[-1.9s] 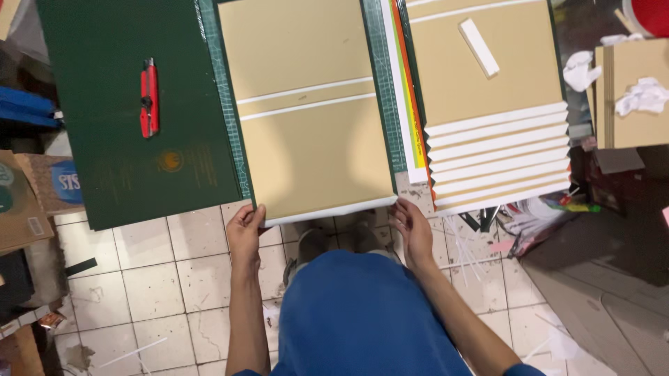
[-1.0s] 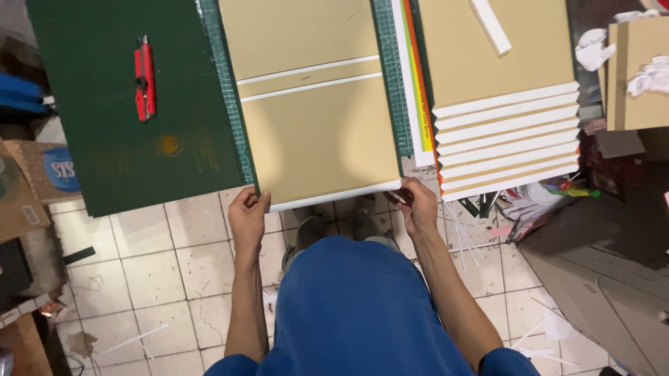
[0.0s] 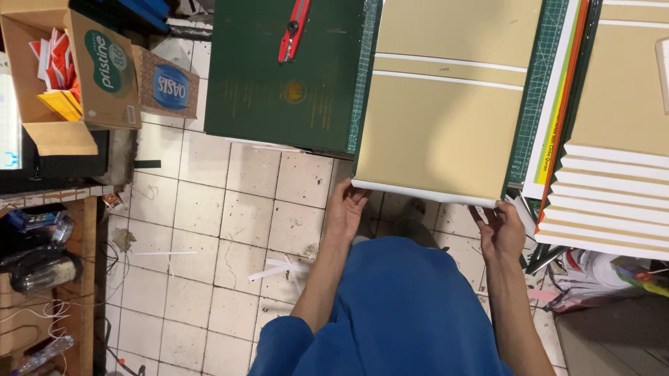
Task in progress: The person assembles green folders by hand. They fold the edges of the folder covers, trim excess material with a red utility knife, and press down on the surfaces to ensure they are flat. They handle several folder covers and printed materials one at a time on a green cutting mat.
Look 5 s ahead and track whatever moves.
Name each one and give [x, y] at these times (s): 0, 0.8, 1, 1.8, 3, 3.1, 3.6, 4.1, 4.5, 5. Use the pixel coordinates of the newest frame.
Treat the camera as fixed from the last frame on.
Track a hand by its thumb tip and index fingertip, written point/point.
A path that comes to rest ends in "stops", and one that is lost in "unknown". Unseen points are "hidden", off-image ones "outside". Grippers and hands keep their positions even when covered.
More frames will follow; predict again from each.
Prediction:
green folder cover with tan lining: [447, 70] [453, 66] [452, 67] [454, 64] [430, 73] [430, 73] [430, 73] [430, 73] [430, 73] [446, 67]
red utility knife: [294, 28] [294, 28] [294, 28] [294, 28] [294, 28] [294, 28] [294, 28] [266, 22] [458, 243] [388, 199]
left hand: [346, 181]/[354, 178] [354, 181]/[354, 176] [343, 180]/[350, 177] [352, 178]/[354, 177] [339, 183]/[341, 174] [328, 188]/[331, 183] [294, 189]/[292, 188] [214, 160]/[232, 146] [324, 134]/[334, 139] [422, 172]/[453, 178]
right hand: [501, 204]/[496, 201] [503, 203]/[499, 202] [503, 204]/[500, 201] [505, 201]/[502, 199] [502, 217]/[489, 206] [483, 230]/[476, 220] [334, 128]/[331, 103] [251, 16]/outside [450, 236]/[469, 240] [384, 191]/[399, 193]

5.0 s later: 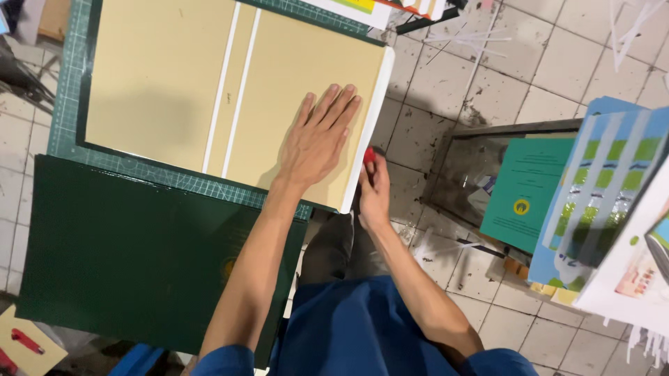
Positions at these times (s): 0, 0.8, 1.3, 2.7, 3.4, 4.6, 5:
red utility knife: [369, 163] [397, 73] [400, 67] [409, 114] [381, 94] [370, 40] [365, 31]
left hand: [344, 131]/[355, 96] [349, 121]/[351, 80] [347, 120]/[349, 80] [351, 93]/[315, 61] [355, 85]/[319, 57] [352, 75]/[316, 50] [349, 73]/[315, 49]
right hand: [361, 170]/[365, 153] [387, 70]/[393, 57] [390, 65]/[398, 51] [414, 125]/[414, 107] [392, 96]/[383, 79] [385, 52]/[375, 32] [380, 47]/[371, 24]

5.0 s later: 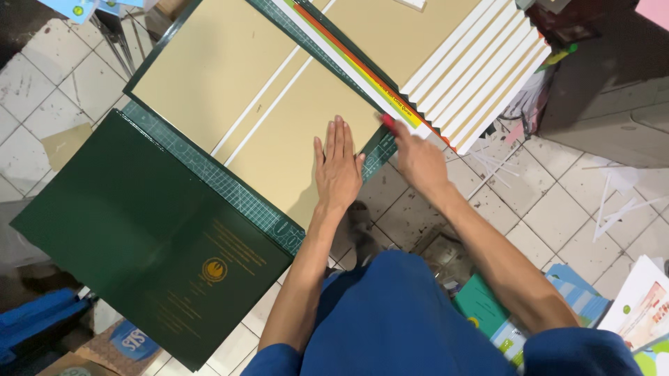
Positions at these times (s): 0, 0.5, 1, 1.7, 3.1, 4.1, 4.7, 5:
green folder cover with tan lining: [261, 108] [260, 108] [256, 114] [250, 117] [236, 118] stops
red utility knife: [391, 124] [396, 127] [375, 155] [379, 142] [317, 225] [318, 239] [306, 245] [309, 241]
left hand: [362, 155]/[344, 126] [360, 153]/[343, 125] [344, 182]/[304, 154] [328, 202]/[281, 171] [296, 218]/[259, 192] [293, 230]/[263, 197] [280, 229]/[265, 196] [280, 228]/[265, 196]
right hand: [395, 149]/[395, 129] [398, 142]/[402, 126] [376, 176]/[381, 157] [386, 156]/[389, 138] [328, 231]/[333, 220] [327, 252]/[333, 241] [316, 259]/[324, 248] [312, 255]/[317, 241]

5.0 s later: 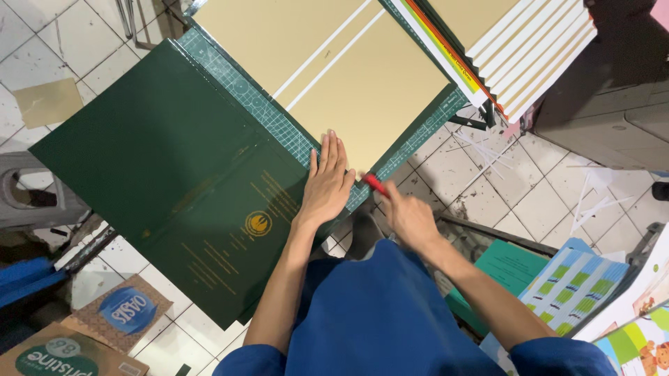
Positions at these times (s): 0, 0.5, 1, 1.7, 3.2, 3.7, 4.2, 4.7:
green folder cover with tan lining: [329, 53] [329, 49] [321, 52] [317, 55] [322, 60] [326, 80] [263, 123] [215, 230]
red utility knife: [376, 185] [371, 183] [384, 169] [457, 73] [437, 77] [442, 80] [450, 95] [456, 96]
left hand: [351, 170]/[337, 138] [353, 167]/[338, 137] [363, 173]/[333, 133] [364, 174]/[332, 135] [340, 157]/[307, 140] [315, 141]/[308, 140] [238, 166]/[196, 148] [320, 200]/[297, 176]
right hand: [380, 199]/[385, 185] [375, 200]/[380, 190] [400, 174]/[403, 162] [461, 83]/[468, 75] [445, 84]/[453, 78] [453, 82]/[457, 91] [460, 94]/[454, 104] [459, 94]/[455, 102]

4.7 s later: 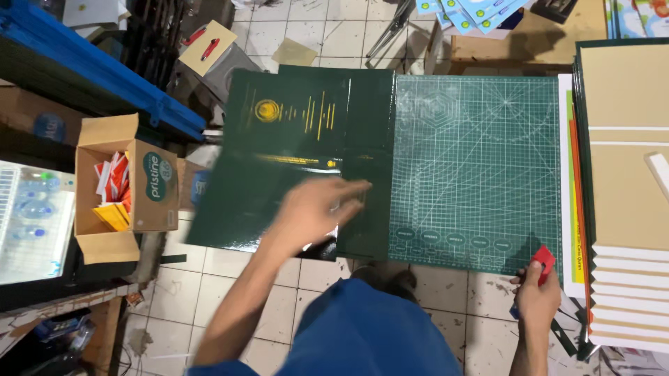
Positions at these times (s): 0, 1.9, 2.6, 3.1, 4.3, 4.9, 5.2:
green folder cover with tan lining: [282, 162] [365, 187] stops
red utility knife: [539, 269] outside outside stops
green folder cover with tan lining: [632, 136] [632, 136] [632, 136] [630, 159] [491, 196] [488, 190] [492, 195]
flat white rectangular bar: [661, 173] [661, 173] outside outside stops
left hand: [348, 200]/[352, 174] [376, 259]/[373, 246] [575, 263]/[565, 248] [610, 243]/[579, 256] [422, 282]/[421, 283] [424, 282]/[424, 283] [430, 289]/[430, 291]
right hand: [536, 263]/[529, 267] outside outside outside [575, 290]/[590, 282] [581, 319]/[563, 307] [590, 320]/[567, 307]

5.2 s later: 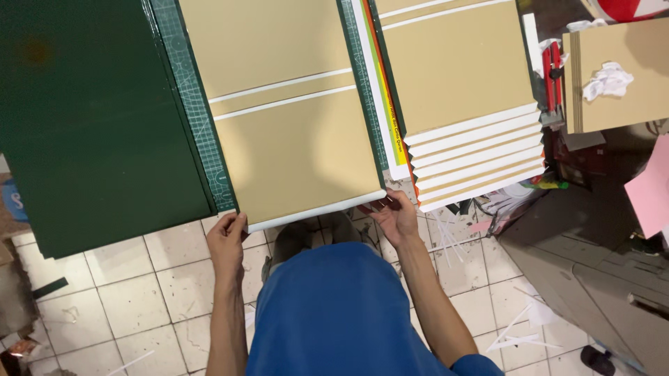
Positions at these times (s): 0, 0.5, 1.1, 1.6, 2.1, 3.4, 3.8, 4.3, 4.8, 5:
red utility knife: [553, 76] [553, 76] [553, 76] [553, 76] [553, 76] [553, 76] [553, 76] [554, 142] [556, 218] [387, 243]
green folder cover with tan lining: [283, 94] [280, 95] [283, 85] [275, 86] [275, 86] [306, 70] [330, 68] [330, 68] [299, 96] [267, 95]
left hand: [241, 214]/[246, 215] [246, 218]/[249, 224] [234, 223]/[244, 216] [233, 225]/[241, 220] [235, 222]/[240, 221] [235, 212]/[244, 209] [239, 221]/[249, 216] [286, 197]/[285, 188] [322, 207]/[339, 166] [310, 196]/[327, 163]
right hand: [391, 190]/[374, 185] [389, 189]/[381, 185] [389, 183]/[387, 184] [382, 185]/[379, 186] [383, 186]/[381, 188] [397, 202]/[386, 197] [551, 59]/[560, 50] unknown

